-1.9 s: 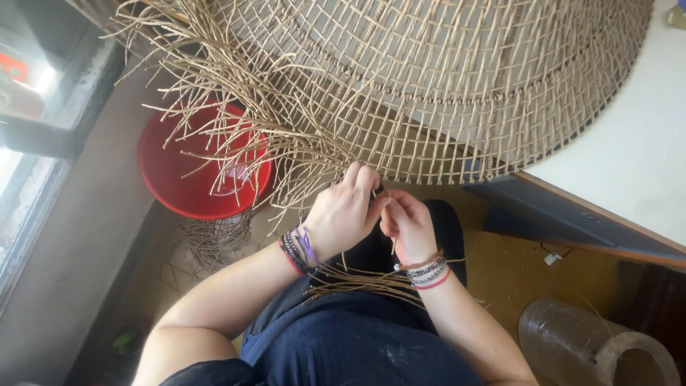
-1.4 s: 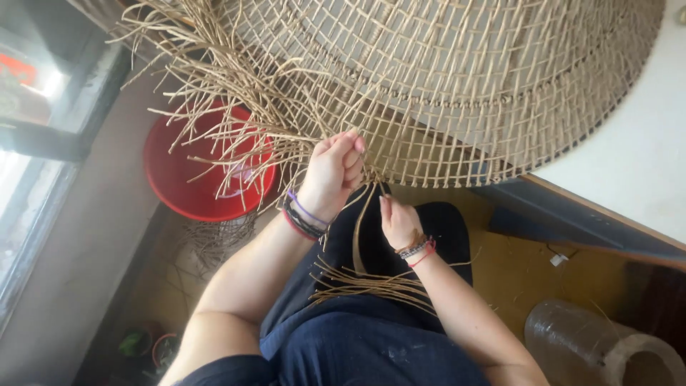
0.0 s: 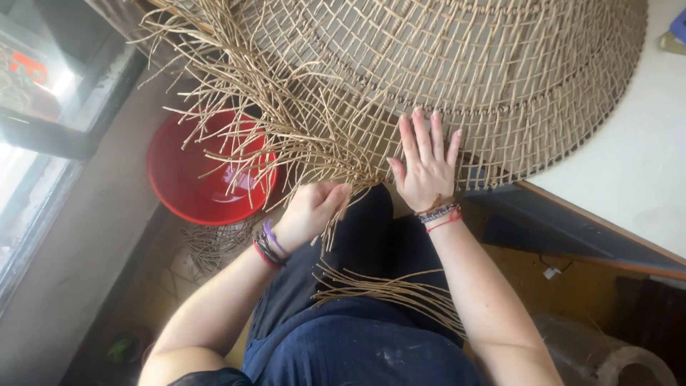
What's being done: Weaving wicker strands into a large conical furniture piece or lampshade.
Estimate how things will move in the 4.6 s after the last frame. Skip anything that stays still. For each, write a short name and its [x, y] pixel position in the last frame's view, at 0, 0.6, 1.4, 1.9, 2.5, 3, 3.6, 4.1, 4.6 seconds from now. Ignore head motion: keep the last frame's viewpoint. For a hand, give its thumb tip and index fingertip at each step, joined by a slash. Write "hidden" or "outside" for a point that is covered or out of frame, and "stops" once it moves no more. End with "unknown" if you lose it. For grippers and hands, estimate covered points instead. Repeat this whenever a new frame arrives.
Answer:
thin tan wicker strand: hidden hidden [451, 330] [483, 262] [510, 250] [441, 315] [439, 333] [423, 268] [467, 234]
left hand: [347, 187]/[342, 210] [318, 213]/[319, 203] [422, 286]/[448, 269] [402, 277]/[411, 278] [417, 268]/[451, 242] [384, 209]/[380, 171] [429, 235]/[419, 184] [403, 185]/[412, 156] [381, 222]/[393, 207]
right hand: [386, 158]/[401, 117] [383, 277]/[385, 265] [435, 267]/[426, 266] [548, 236]/[539, 232] [583, 232]/[574, 227] [519, 260]/[508, 267] [451, 272]/[438, 276] [427, 274]/[411, 269] [472, 255]/[459, 255]

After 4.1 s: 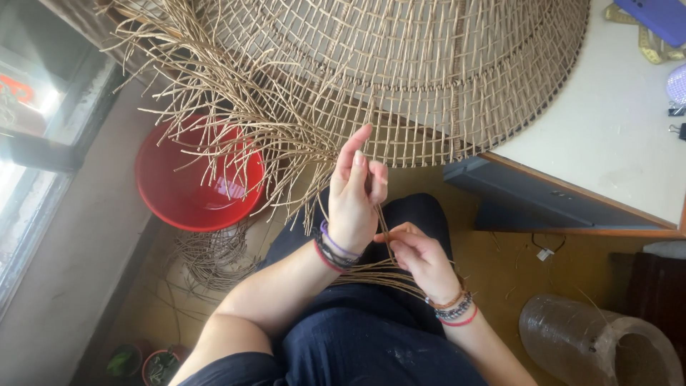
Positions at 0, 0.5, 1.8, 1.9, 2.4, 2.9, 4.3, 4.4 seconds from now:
thin tan wicker strand: [386, 234] [430, 202] [371, 166] [372, 165] [362, 155] [355, 183] [348, 164] [348, 164]
left hand: [358, 155]/[364, 126] [343, 194]/[356, 181] [355, 169]/[357, 175] [356, 168]/[358, 172] [362, 175]/[367, 185] [363, 217]/[366, 210] [330, 143]/[340, 163] [330, 147]/[342, 169]
right hand: [393, 242]/[379, 238] [437, 221]/[426, 223] [382, 165]/[380, 163] [381, 163]/[379, 161] [361, 165]/[360, 143] [368, 217]/[367, 208] [354, 174]/[369, 186] [352, 174]/[364, 183]

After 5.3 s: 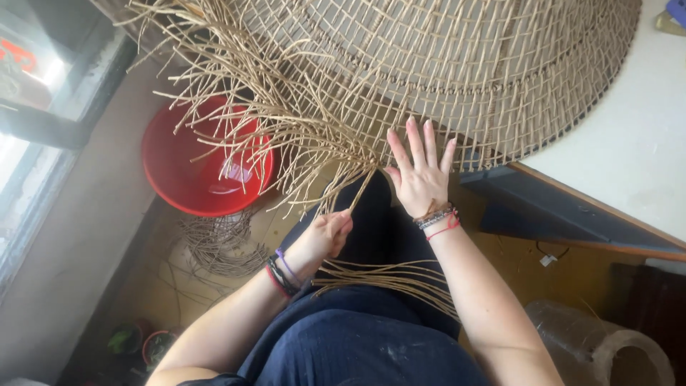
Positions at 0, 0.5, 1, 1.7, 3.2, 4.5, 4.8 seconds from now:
thin tan wicker strand: hidden hidden [397, 275] [484, 241] [464, 223] [403, 176] [383, 165]
left hand: [348, 212]/[350, 232] [386, 289]/[397, 214] [404, 249]/[406, 240] [422, 270]/[460, 273] [397, 165]/[402, 154] [395, 205]/[380, 165] [389, 187]/[384, 179]
right hand: [385, 165]/[388, 132] [386, 261]/[385, 259] [404, 263]/[404, 256] [518, 199]/[509, 199] [475, 240]/[464, 246] [423, 199]/[417, 191] [386, 165]/[387, 160]

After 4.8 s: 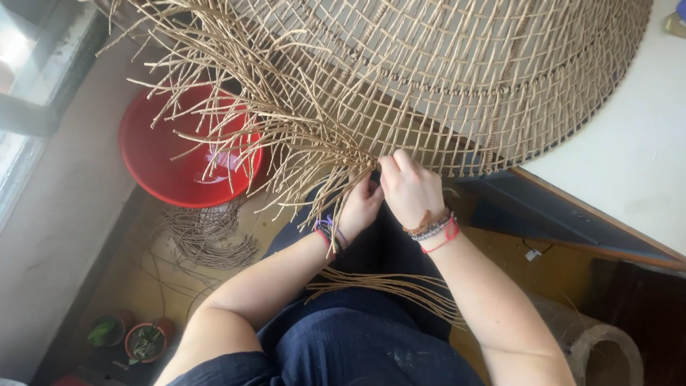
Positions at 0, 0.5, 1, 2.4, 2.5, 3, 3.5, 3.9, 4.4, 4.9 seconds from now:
thin tan wicker strand: [378, 164] [381, 200] [396, 191] [371, 183] [369, 182] [358, 178] hidden hidden hidden hidden
thin tan wicker strand: hidden hidden hidden hidden hidden hidden hidden [389, 274] [480, 230] [434, 260]
left hand: [384, 186]/[378, 177] [376, 232]/[366, 240] [402, 181]/[396, 165] [356, 190]/[366, 201] [355, 190]/[361, 207] [337, 180]/[339, 213] [369, 253]/[374, 186] [382, 249]/[379, 265] [422, 266]/[450, 219] [401, 215]/[409, 218]
right hand: [382, 167]/[384, 160] [386, 223]/[373, 212] [396, 204]/[395, 198] [366, 245]/[375, 249] [400, 174]/[397, 162] [385, 142]/[402, 101] [371, 275]/[371, 270] [392, 277]/[389, 271] [523, 197]/[507, 198] [454, 235]/[444, 229]

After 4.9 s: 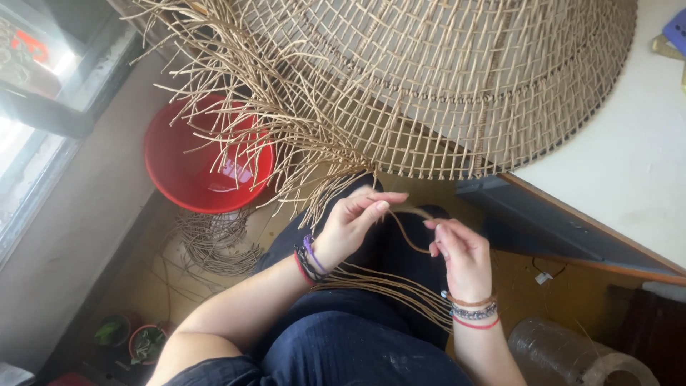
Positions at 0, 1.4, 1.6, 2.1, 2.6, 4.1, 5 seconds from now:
thin tan wicker strand: [420, 250] [462, 208] [431, 195] [397, 188] [377, 162] [382, 174] [368, 187]
left hand: [388, 204]/[396, 208] [393, 208]/[381, 173] [388, 212]/[375, 167] [379, 209]/[374, 169] [377, 173]/[381, 187] [361, 160]/[373, 173] [342, 234]/[331, 242]
right hand: [441, 228]/[431, 223] [478, 221]/[476, 213] [447, 212]/[444, 200] [421, 212]/[413, 200] [379, 169]/[380, 159] [391, 190]/[394, 189] [364, 270]/[365, 265]

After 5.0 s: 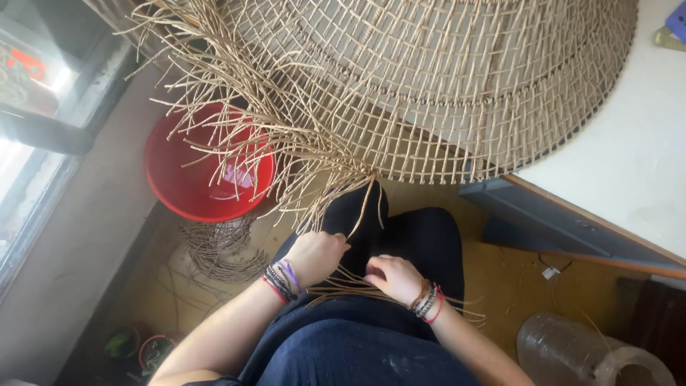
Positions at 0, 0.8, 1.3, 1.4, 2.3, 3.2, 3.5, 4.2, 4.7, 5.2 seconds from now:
thin tan wicker strand: hidden [466, 268] [453, 274] [447, 272] [431, 239] [446, 214] [419, 202] [403, 201] [392, 211] [391, 201]
left hand: [344, 243]/[333, 252] [443, 294]/[453, 272] [419, 205]/[404, 166] [430, 210]/[438, 183] [435, 216]/[450, 228] [382, 212]/[377, 174] [378, 208]/[373, 158] [366, 206]/[366, 206] [393, 220]/[388, 220] [397, 202]/[398, 186]
right hand: [367, 278]/[368, 273] [500, 239]/[482, 237] [494, 258]/[493, 271] [472, 260]/[469, 262] [434, 247]/[427, 251] [463, 217]/[451, 207] [431, 214]/[426, 205] [401, 217]/[391, 215] [392, 228]/[396, 225] [398, 209]/[388, 214]

